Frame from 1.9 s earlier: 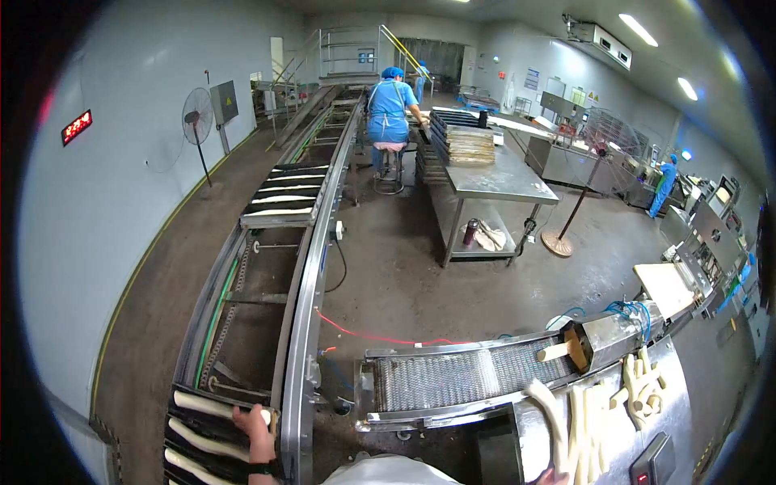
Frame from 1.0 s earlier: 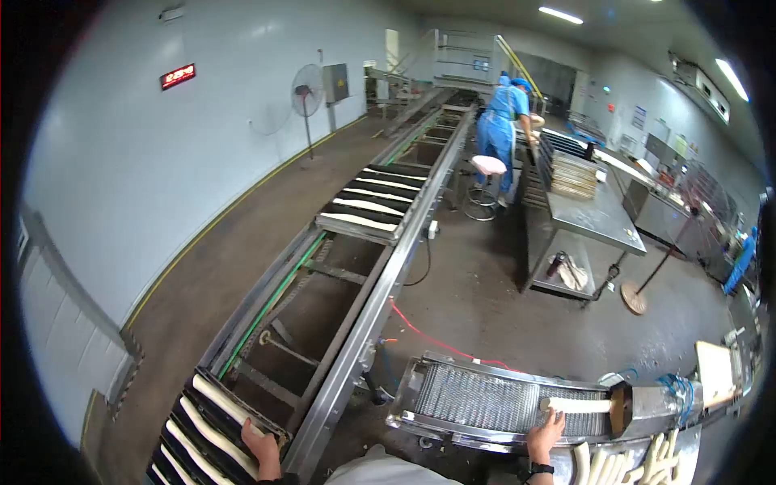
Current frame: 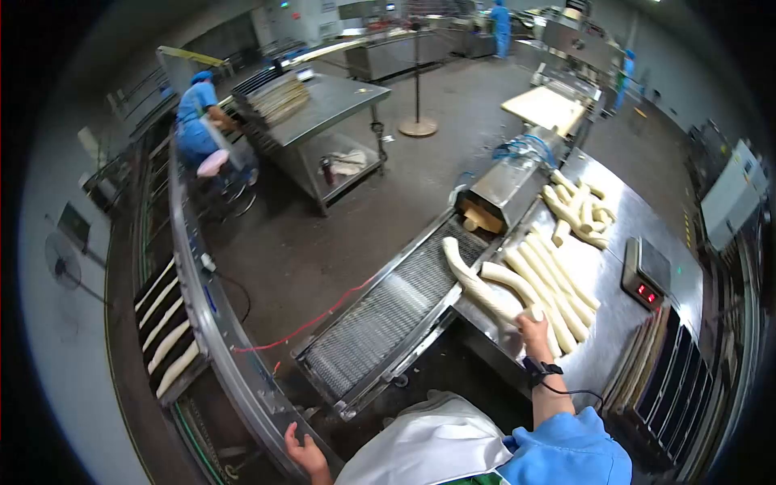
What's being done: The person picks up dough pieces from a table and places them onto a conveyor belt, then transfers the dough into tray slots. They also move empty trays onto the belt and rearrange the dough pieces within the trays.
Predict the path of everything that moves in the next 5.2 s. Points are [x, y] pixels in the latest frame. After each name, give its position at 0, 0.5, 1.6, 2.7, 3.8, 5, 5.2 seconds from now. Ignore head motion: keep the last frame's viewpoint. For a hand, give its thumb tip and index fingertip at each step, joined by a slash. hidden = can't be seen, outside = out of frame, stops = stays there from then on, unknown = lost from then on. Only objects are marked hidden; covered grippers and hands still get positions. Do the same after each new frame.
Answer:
dough log: [479, 289] [516, 313] [494, 248] stops
dough log: hidden [465, 226] [465, 226] [328, 222] [473, 246] stops
dough log: hidden hidden hidden [403, 185] [403, 185] [361, 204] [420, 233]
left hand: [309, 437]/[295, 425] [319, 424]/[309, 409] [324, 441]/[316, 431] [262, 398]/[256, 391] [300, 342]/[298, 335] [278, 387]/[272, 380] [286, 372]/[281, 364]
right hand: [518, 319]/[525, 310] [547, 346]/[556, 326] [501, 326]/[496, 306] [347, 258]/[345, 245] [500, 310]/[497, 320] [366, 254]/[366, 243] [477, 259]/[481, 255]

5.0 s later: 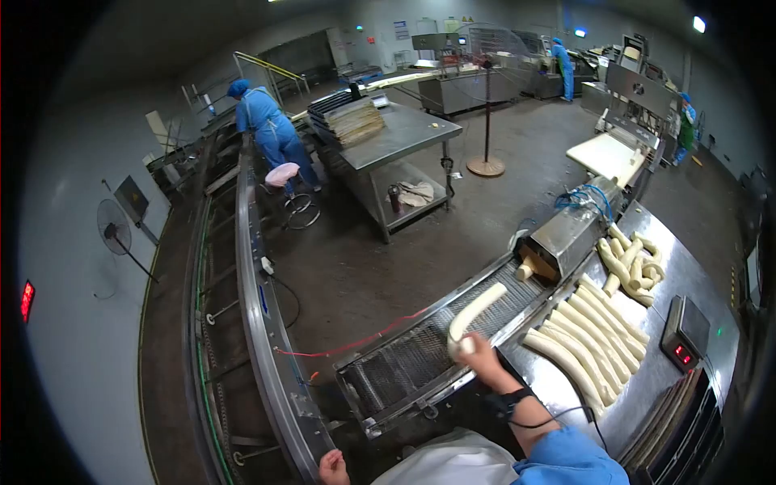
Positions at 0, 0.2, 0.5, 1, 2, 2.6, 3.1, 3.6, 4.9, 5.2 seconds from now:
dough log: [473, 312] [519, 343] [560, 383] [562, 380] [548, 361] stops
dough log: [524, 272] [524, 272] [524, 272] [524, 272] [524, 272] [524, 272] hidden hidden [639, 394] [646, 399]
dough log: hidden hidden hidden hidden hidden [498, 312] [498, 312] [498, 312] [498, 312] [478, 332]
left hand: [339, 459]/[333, 452] [348, 445]/[345, 437] [362, 434]/[360, 424] [350, 451]/[346, 443] [358, 447]/[356, 439] [390, 397]/[390, 382] unknown
right hand: [460, 352]/[462, 341] [562, 367]/[565, 364] [593, 421]/[599, 421] [544, 375]/[560, 350] [568, 404]/[587, 370] [569, 401]/[595, 385] unknown

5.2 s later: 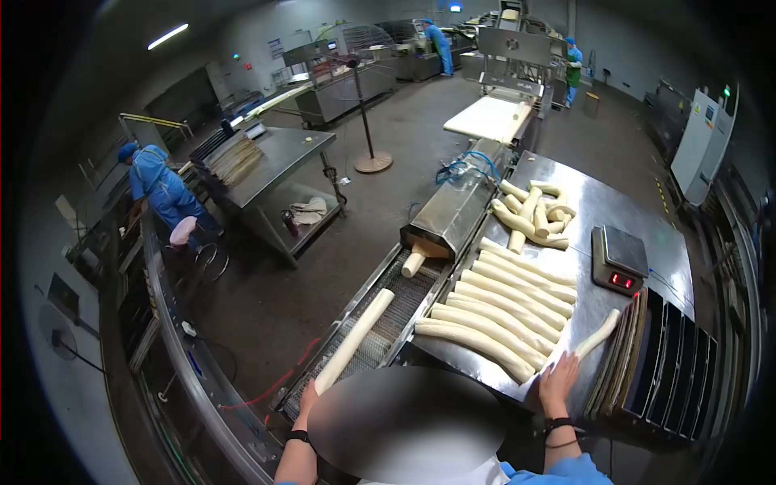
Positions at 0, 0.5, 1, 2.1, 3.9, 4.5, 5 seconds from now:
dough log: [475, 341] [475, 341] [475, 341] [475, 341] hidden [183, 470] outside
dough log: [354, 339] [329, 369] [299, 406] [121, 414] outside stops
dough log: [413, 263] [413, 263] [413, 263] [413, 263] [155, 467] outside outside
dough log: hidden hidden hidden hidden hidden [165, 482] outside
dough log: hidden hidden hidden hidden hidden [183, 442] outside
dough log: hidden hidden hidden [403, 268] [403, 268] [403, 268] [369, 319]
left hand: [330, 396]/[314, 378] [340, 422]/[329, 417] [321, 440]/[302, 431] [136, 386]/[141, 386] [171, 454]/[172, 445] outside outside
right hand: [545, 371]/[566, 354] [506, 375]/[531, 338] [501, 372]/[512, 338] [487, 378]/[506, 341] [456, 389]/[458, 369] [212, 455]/[206, 444] [235, 439]/[222, 437]

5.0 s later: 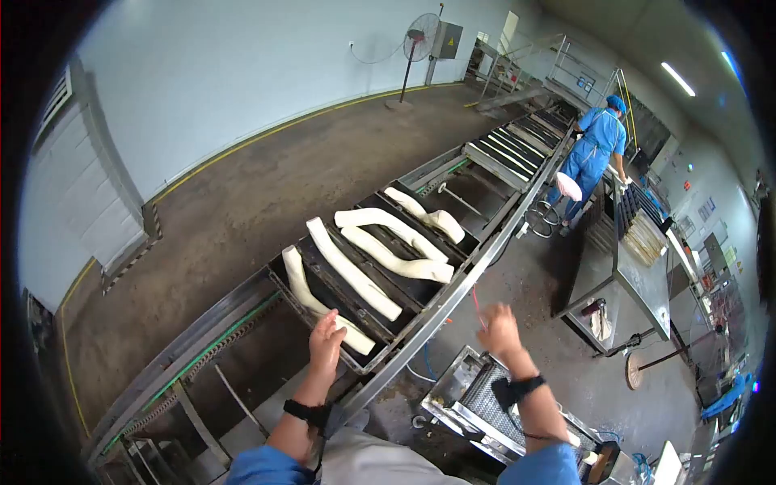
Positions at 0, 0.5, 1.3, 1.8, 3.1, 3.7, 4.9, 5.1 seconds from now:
dough log: [394, 261] [394, 261] [394, 261] [358, 314] [330, 313] [330, 313] hidden hidden
dough log: [318, 306] [300, 329] [274, 367] [274, 367] [274, 367] [274, 367] hidden hidden
dough log: [352, 269] [352, 269] [295, 326] [298, 341] [298, 341] [298, 341] hidden hidden
dough log: [394, 227] [394, 227] [394, 227] [394, 227] [381, 264] [381, 266] hidden hidden
dough log: [424, 213] [424, 213] [424, 213] [424, 213] [424, 213] [451, 217] hidden hidden
dough log: [567, 437] [529, 413] [554, 455] hidden hidden hidden [660, 380] [660, 380]
dough log: hidden [590, 444] [590, 444] [590, 444] [580, 309] [598, 273] [658, 379] [664, 361]
left hand: [344, 330]/[335, 313] [318, 319]/[287, 314] [291, 330]/[281, 322] [374, 336]/[347, 326] [379, 282]/[353, 276] [418, 252]/[404, 242] [574, 253]/[575, 248] [564, 249]/[564, 244]
right hand: [484, 331]/[481, 314] [499, 409]/[508, 396] outside [564, 451]/[560, 451] [555, 305]/[557, 292] [603, 274]/[598, 276] [645, 396]/[654, 394] [645, 327]/[648, 320]

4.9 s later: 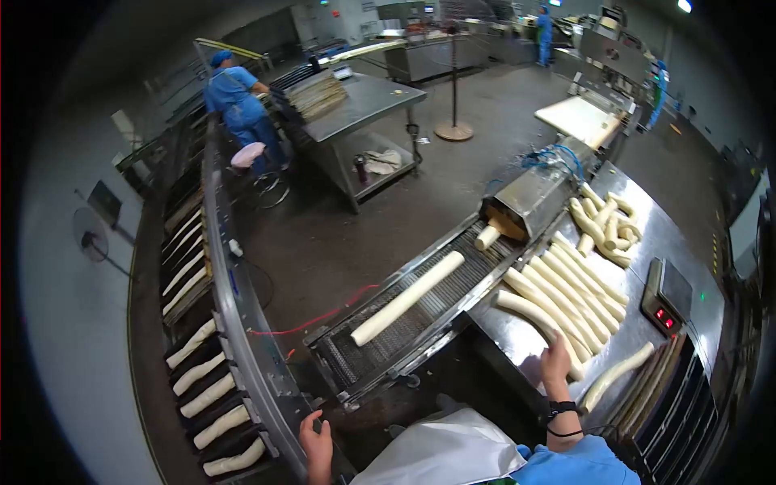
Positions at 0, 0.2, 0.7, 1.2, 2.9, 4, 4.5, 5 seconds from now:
dough log: [542, 324] [529, 310] stops
dough log: [407, 297] [407, 297] [367, 309] [432, 290] [522, 300] [480, 296] stops
dough log: [487, 236] [487, 236] [487, 236] [487, 236] [487, 236] [316, 323] [232, 325] [171, 323]
left hand: [326, 425]/[319, 416] [318, 438]/[311, 430] [307, 480]/[299, 476] [292, 402]/[289, 391] [331, 338]/[320, 324] [310, 340]/[319, 342] unknown
right hand: [546, 351]/[554, 334] [466, 330]/[460, 317] [334, 341]/[328, 332] [472, 295]/[482, 287] [536, 354]/[560, 318] [529, 369]/[537, 339] unknown

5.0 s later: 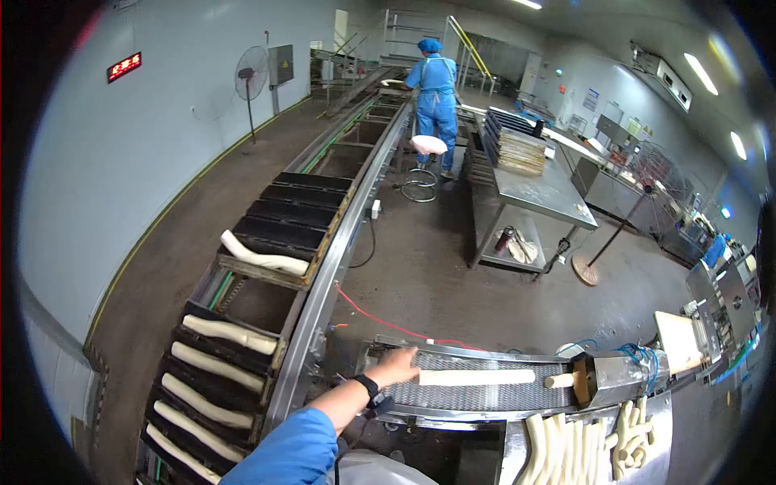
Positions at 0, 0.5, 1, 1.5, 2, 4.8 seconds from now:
dough log: [550, 450] [550, 450] [550, 450] [484, 419] [230, 240] hidden
dough log: [536, 449] [536, 449] [536, 449] [476, 440] [240, 260] [246, 308]
dough log: [263, 257] [263, 257] [263, 257] [211, 325] [218, 336] [221, 352]
dough log: [475, 377] [462, 386] [372, 340] [234, 305] stops
left hand: [420, 375]/[418, 358] [418, 398]/[419, 391] [363, 336]/[371, 335] [253, 333]/[248, 325] [236, 346]/[229, 341] unknown
right hand: outside/[529, 484] outside/[528, 478] [508, 471]/[524, 457] [479, 417]/[483, 400] [276, 277]/[275, 256] unknown

